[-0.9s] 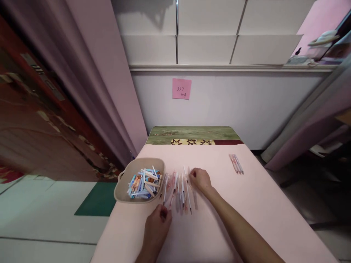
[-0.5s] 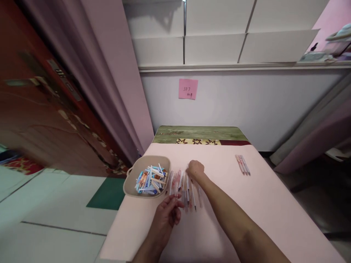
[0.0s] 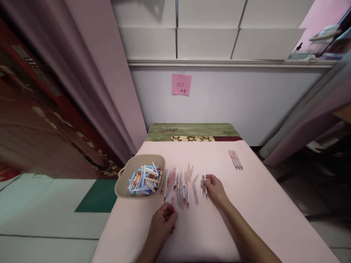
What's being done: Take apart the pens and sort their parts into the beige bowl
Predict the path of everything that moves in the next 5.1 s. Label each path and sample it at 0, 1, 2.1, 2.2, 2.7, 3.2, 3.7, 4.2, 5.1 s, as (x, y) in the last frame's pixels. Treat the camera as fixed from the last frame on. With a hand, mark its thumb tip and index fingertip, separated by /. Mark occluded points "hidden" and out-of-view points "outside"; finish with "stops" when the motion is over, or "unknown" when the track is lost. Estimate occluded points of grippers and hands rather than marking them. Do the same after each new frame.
white pen refill: (206, 186) (208, 191) (201, 190) (201, 190) (189, 205) (156, 212) (163, 214) (171, 211) (179, 220)
translucent pen grip section: hidden hidden (188, 207) (188, 207) (187, 215) (160, 227) (166, 226) (174, 223) (178, 238)
translucent gray pen barrel: (179, 197) (179, 197) (179, 197) (179, 197) (179, 197) (179, 197) (179, 197) (185, 197) (185, 191)
left hand: (178, 211)/(174, 214) (183, 197)/(181, 202) (193, 213)/(192, 215) (193, 213)/(192, 216) (190, 220)/(189, 217) (161, 223)/(158, 217) (168, 224)/(166, 218) (176, 220)/(171, 211) (181, 228)/(181, 220)
right hand: (205, 179)/(203, 180) (209, 186)/(210, 186) (206, 182)/(206, 183) (205, 183)/(206, 184) (188, 204)/(190, 208) (169, 195)/(169, 197) (206, 187)/(204, 188) (184, 199)/(187, 200) (185, 192)/(186, 195)

